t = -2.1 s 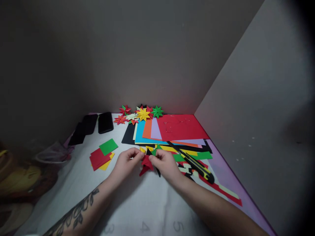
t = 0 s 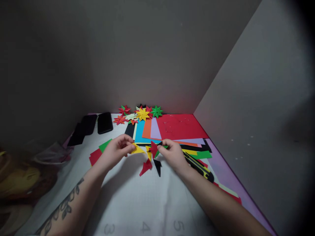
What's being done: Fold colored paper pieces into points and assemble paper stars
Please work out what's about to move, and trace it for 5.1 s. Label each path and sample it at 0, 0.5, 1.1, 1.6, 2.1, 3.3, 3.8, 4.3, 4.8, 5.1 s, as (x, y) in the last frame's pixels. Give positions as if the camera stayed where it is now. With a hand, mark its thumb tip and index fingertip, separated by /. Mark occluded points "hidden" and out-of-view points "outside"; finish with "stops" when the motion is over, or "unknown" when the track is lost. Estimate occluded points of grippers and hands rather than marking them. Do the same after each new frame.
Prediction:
partly assembled multicolor paper star: (157, 149) (155, 151) (154, 153) (153, 153) (152, 154) (153, 152) (152, 155) stops
folded yellow paper point: (138, 150) (149, 155) (150, 156) (149, 157) (146, 159) (150, 158) (149, 161) (148, 160) (147, 162) (147, 159)
left hand: (136, 147)/(135, 145) (147, 152)/(144, 151) (147, 153)/(144, 152) (148, 152)/(143, 152) (146, 153)/(142, 152) (145, 154)/(148, 154) (144, 155)/(145, 159) (144, 159)/(148, 156) (144, 155)/(144, 159) (143, 154)/(146, 156)
right hand: (159, 146)/(162, 150) (158, 149)/(160, 153) (157, 151)/(159, 154) (154, 151)/(155, 155) (151, 154)/(150, 157) (154, 152)/(153, 152) (153, 155)/(151, 155) stops

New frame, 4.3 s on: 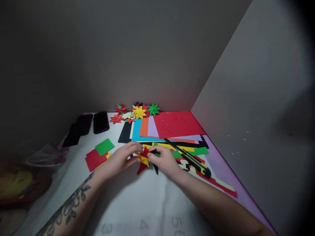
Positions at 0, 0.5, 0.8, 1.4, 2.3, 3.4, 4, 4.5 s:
partly assembled multicolor paper star: (148, 153) (148, 154) (148, 153) (147, 153) (147, 153) (150, 152) (154, 146) (155, 145)
folded yellow paper point: (144, 159) (143, 161) (144, 158) (144, 156) (144, 157) (147, 156) (152, 149) (152, 146)
folded red paper point: (142, 168) (142, 168) (142, 168) (142, 168) (142, 168) (142, 168) (144, 162) (139, 153)
left hand: (140, 158)/(144, 155) (140, 154)/(140, 158) (139, 153)/(142, 155) (143, 154)/(145, 152) (141, 150)/(140, 152) (137, 146)/(136, 142) (150, 164)/(145, 162) (145, 155)/(143, 156)
right hand: (150, 154)/(146, 154) (149, 155)/(146, 155) (149, 154)/(146, 154) (149, 153)/(146, 152) (149, 152)/(148, 153) (153, 152)/(156, 155) (157, 147)/(161, 149) (157, 145)/(162, 149)

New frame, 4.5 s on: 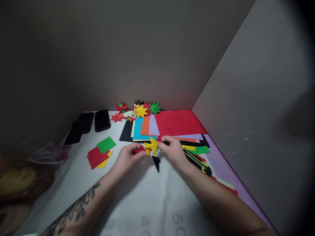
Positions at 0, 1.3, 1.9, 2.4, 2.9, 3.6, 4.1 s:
partly assembled multicolor paper star: (157, 144) (155, 146) (152, 147) (151, 149) stops
folded yellow paper point: (154, 145) (152, 146) (149, 147) stops
folded red paper point: (141, 151) (148, 153) (149, 153) (148, 155) stops
left hand: (146, 153)/(145, 154) (145, 150)/(143, 149) (145, 150)/(143, 149) (144, 149)/(143, 150) (146, 151)/(144, 147) (144, 151)/(146, 152) (144, 151)/(143, 154)
right hand: (159, 144)/(163, 147) (158, 146)/(159, 149) (154, 148)/(157, 152) (151, 152)/(155, 156) stops

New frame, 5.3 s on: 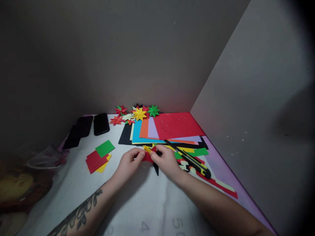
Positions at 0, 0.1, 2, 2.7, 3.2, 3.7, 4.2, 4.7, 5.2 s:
partly assembled multicolor paper star: (150, 152) (150, 151) (165, 141) (170, 136) (161, 141) (154, 147) (157, 146) (145, 163) (149, 159)
folded yellow paper point: (147, 149) (147, 149) (166, 135) (172, 130) (163, 136) (157, 142) (160, 141) (156, 147) (151, 155)
folded red paper point: (147, 157) (146, 157) (160, 142) (165, 136) (157, 142) (151, 148) (154, 147) (141, 164) (145, 160)
folded yellow paper point: (147, 151) (147, 151) (147, 151) (148, 153) (145, 152) (146, 157) (143, 155) (143, 154) (136, 150)
right hand: (152, 152)/(153, 156) (152, 152)/(153, 156) (163, 139)/(167, 141) (170, 134)/(173, 135) (162, 139)/(164, 142) (155, 146)/(157, 149) (157, 145)/(159, 148) (147, 161)/(145, 162) (151, 155)/(151, 158)

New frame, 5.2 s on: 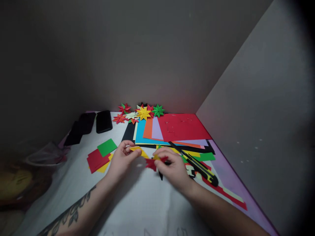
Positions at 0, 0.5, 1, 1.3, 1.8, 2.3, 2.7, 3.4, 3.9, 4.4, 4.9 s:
partly assembled multicolor paper star: (155, 163) (157, 154) (156, 154) (153, 156) stops
folded yellow paper point: (157, 158) (160, 150) (159, 150) (155, 153) stops
folded red paper point: (150, 164) (153, 154) stops
folded yellow paper point: (141, 152) (149, 161) (150, 161) (150, 162) (149, 162) (148, 162) (149, 165) (150, 163) (151, 163) (151, 162) (150, 165)
left hand: (141, 151)/(135, 147) (149, 161)/(143, 151) (151, 160)/(144, 150) (150, 159)/(142, 149) (148, 157)/(142, 150) (147, 155)/(142, 155) (149, 158)/(144, 155) (148, 157)/(144, 153) (147, 158)/(146, 156) (145, 159)/(148, 158) (144, 160)/(149, 161)
right hand: (157, 159)/(157, 161) (160, 152)/(161, 156) (158, 154)/(160, 157) (155, 156)/(160, 162) (153, 157)/(162, 163) (153, 157)/(161, 164) (152, 159)/(160, 166) (153, 157)/(158, 162) (154, 158)/(160, 163) (156, 157)/(158, 162) (153, 159)/(157, 164)

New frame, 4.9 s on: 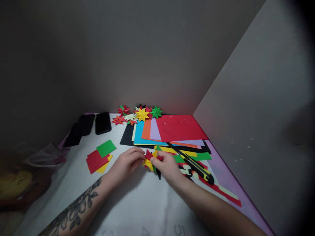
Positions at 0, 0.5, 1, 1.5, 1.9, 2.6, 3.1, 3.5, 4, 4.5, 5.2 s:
partly assembled multicolor paper star: (152, 157) (151, 157) (152, 156) (151, 157) (151, 157) (150, 157) (153, 159) (169, 144) (168, 144) (143, 151) (135, 156)
folded yellow paper point: (155, 154) (154, 155) (155, 154) (154, 154) (154, 154) (154, 155) (157, 156) (166, 149) (174, 142) (150, 148) (142, 155)
folded yellow paper point: (149, 164) (147, 164) (148, 160) (148, 162) (148, 163) (146, 165) (150, 164) (167, 143) (165, 144) (140, 151) (131, 158)
folded green paper point: hidden hidden hidden hidden hidden hidden hidden (159, 153) (160, 149) (132, 163) (128, 165)
left hand: (142, 159)/(147, 161) (142, 156)/(142, 158) (146, 159)/(147, 157) (144, 154)/(143, 159) (147, 157)/(143, 161) (147, 157)/(141, 152) (148, 158)/(143, 151) (154, 155)/(154, 154) (161, 151)/(158, 147) (133, 161)/(132, 164) (128, 163)/(126, 164)
right hand: (151, 158)/(155, 163) (150, 159)/(155, 164) (152, 157)/(157, 163) (152, 157)/(159, 163) (150, 158)/(159, 164) (149, 159)/(152, 163) (152, 158)/(153, 160) (172, 140)/(174, 142) (170, 141)/(170, 142) (146, 149)/(146, 149) (137, 156)/(137, 156)

